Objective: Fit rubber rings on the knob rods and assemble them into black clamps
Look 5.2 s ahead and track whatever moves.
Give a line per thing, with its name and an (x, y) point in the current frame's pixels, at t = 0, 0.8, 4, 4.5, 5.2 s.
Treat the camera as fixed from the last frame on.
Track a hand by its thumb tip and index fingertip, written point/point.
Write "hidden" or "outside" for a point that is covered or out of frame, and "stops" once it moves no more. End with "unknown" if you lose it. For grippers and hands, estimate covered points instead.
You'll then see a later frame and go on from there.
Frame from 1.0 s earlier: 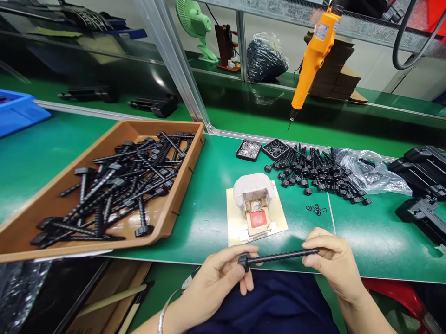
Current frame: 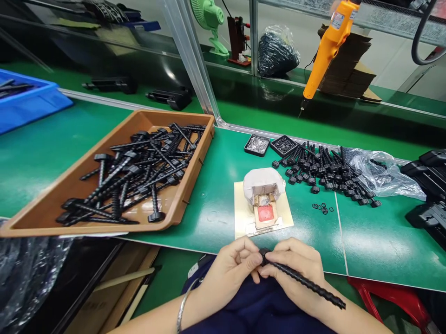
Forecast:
black threaded knob rod: (301, 279) (271, 296) (275, 268) (251, 285) (282, 269)
left hand: (265, 259)/(262, 262) (263, 278)/(271, 272) (251, 289)/(262, 273) (222, 306)/(252, 284) (248, 284)/(267, 275)
right hand: (264, 267)/(260, 261) (259, 295)/(268, 264) unknown

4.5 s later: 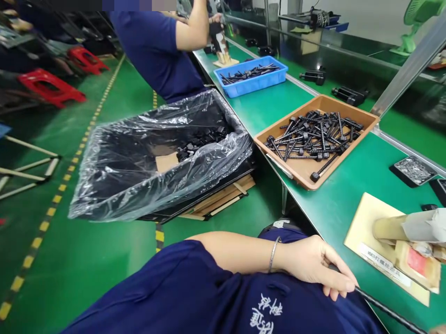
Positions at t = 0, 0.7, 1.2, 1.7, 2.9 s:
black threaded knob rod: (376, 304) outside outside outside outside
left hand: (356, 293)/(356, 295) (434, 326)/(406, 320) (408, 309)/(374, 307) (291, 225)/(287, 223) (383, 312)/(409, 301)

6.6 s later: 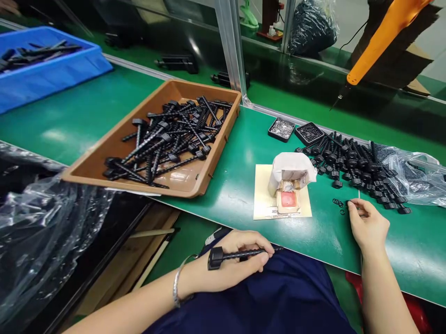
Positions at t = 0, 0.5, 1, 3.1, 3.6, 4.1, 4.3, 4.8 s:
black threaded knob rod: (242, 254) (173, 276) (182, 289) hidden hidden (261, 248) (269, 259) (327, 239)
small black rubber ring: (348, 202) (361, 206) (334, 226) hidden hidden hidden hidden hidden
left hand: (269, 255)/(274, 258) (208, 257)/(220, 259) (220, 261)/(222, 272) unknown
right hand: (350, 202)/(350, 203) (364, 204)/(365, 206) (328, 236)/(327, 233) outside unknown

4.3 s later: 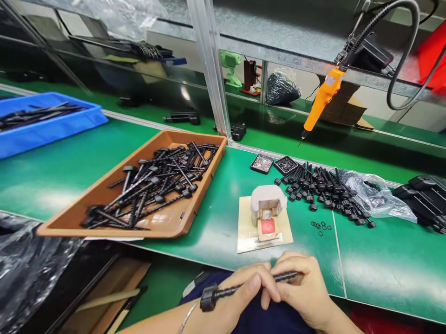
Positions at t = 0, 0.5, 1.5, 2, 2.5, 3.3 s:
black threaded knob rod: (249, 286) (302, 260) (299, 281) (275, 290) (262, 271) (269, 329)
left hand: (257, 272)/(276, 304) (254, 285)/(259, 254) (274, 290)/(281, 266) (267, 276)/(263, 261) (259, 276)/(265, 271) (265, 291)/(273, 284)
right hand: (267, 293)/(272, 274) (309, 265)/(311, 265) (274, 287)/(270, 289) (275, 278)/(261, 272) (255, 284)/(256, 266) (261, 315)/(265, 280)

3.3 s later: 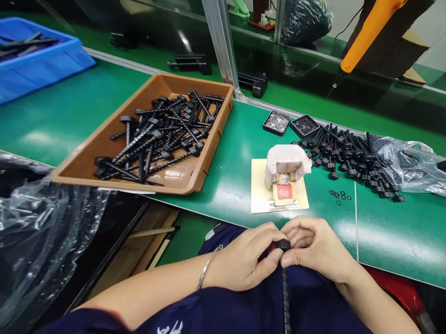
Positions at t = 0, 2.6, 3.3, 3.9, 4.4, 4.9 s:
black threaded knob rod: hidden (256, 224) (261, 242) (266, 251) (291, 249) (316, 247)
left hand: (281, 254)/(288, 247) (259, 231)/(260, 254) (255, 251)/(281, 247) (255, 260)/(281, 257) (256, 299)/(281, 232) (280, 262)/(293, 243)
right hand: (277, 276)/(280, 242) (349, 195)/(344, 197) (308, 232)/(310, 222) (306, 267)/(313, 245) (296, 273)/(305, 244) (294, 265)/(303, 234)

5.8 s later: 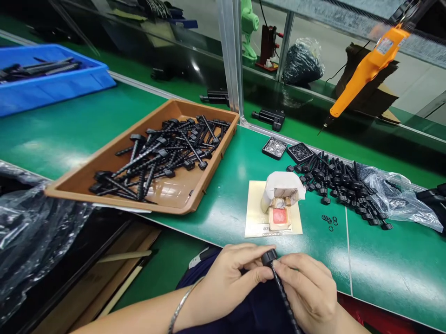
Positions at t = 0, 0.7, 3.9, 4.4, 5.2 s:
black threaded knob rod: (284, 297) (271, 311) hidden hidden hidden
black threaded knob rod: hidden hidden (225, 255) (261, 263) (272, 260)
small black rubber ring: hidden hidden (329, 219) (312, 243) (297, 254)
left hand: (273, 270)/(278, 261) (265, 279)/(268, 283) (223, 225)/(235, 241) (270, 268)/(271, 269) (267, 267)/(273, 273)
right hand: (284, 272)/(268, 268) (261, 301)/(278, 273) (330, 217)/(329, 218) (316, 244)/(313, 248) (290, 258)/(290, 253)

